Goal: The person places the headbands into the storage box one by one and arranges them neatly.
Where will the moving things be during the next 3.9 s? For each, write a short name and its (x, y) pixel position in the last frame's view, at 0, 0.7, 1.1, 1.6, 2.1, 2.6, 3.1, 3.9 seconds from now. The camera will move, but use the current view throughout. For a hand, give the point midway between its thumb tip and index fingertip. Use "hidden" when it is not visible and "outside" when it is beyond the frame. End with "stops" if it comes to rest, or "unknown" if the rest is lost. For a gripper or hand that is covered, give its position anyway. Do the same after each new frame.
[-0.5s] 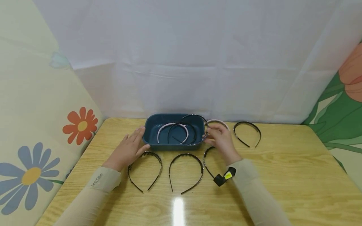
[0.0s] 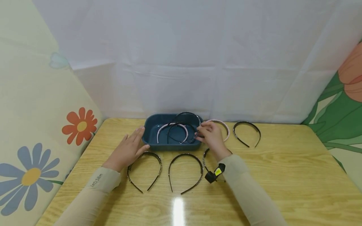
thin black beaded headband: (185, 126) (182, 127) (180, 129) (177, 132) stops
right hand: (188, 126) (183, 125) (182, 126) (181, 129) (186, 127) (209, 123) (233, 126) (249, 137)

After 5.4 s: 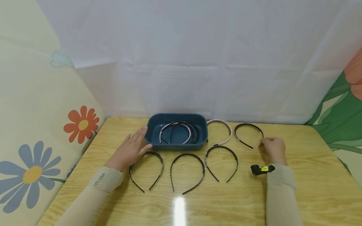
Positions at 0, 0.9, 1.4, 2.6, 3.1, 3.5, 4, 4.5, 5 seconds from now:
black toothed headband: (249, 135) (249, 132) (248, 127) (233, 120) (224, 119) (214, 119) (200, 121) (190, 120) (185, 122)
right hand: (248, 140) (248, 136) (248, 132) (232, 127) (224, 126) (215, 127) (202, 128) (192, 126) (187, 126)

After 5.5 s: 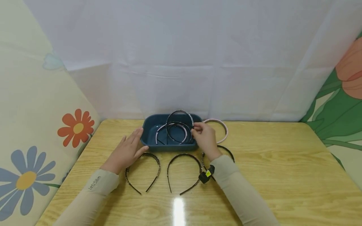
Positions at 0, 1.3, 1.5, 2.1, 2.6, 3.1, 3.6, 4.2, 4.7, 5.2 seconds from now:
right hand: (181, 127) (181, 128) (183, 128) (198, 130) (208, 135) (213, 141) (212, 148) (212, 149) (213, 148) (216, 144)

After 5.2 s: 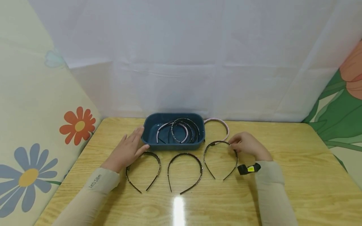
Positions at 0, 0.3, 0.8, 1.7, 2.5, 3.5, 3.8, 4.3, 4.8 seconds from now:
black toothed headband with beads: (221, 158) (222, 153) (221, 145) (215, 128) (201, 125) (178, 121) (172, 123) (167, 127) (166, 130)
right hand: (217, 144) (219, 140) (221, 135) (217, 126) (203, 126) (180, 121) (174, 122) (168, 125) (166, 128)

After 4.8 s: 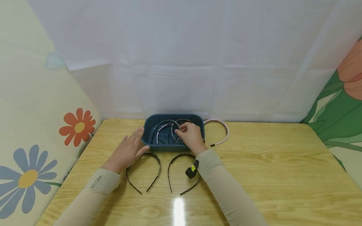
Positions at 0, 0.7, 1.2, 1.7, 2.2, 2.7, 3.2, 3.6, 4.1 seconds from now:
right hand: (166, 129) (165, 130) (171, 123) (196, 118) (216, 122) (219, 132) (215, 135) stops

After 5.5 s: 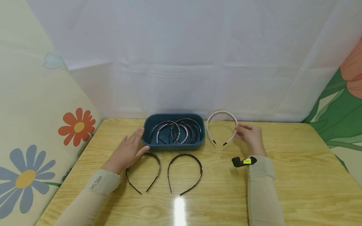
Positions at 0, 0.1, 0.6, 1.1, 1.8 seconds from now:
pink toothed headband: (222, 127) (222, 126) (223, 118) (217, 114) (205, 113)
right hand: (224, 126) (224, 124) (225, 119) (219, 116) (207, 117)

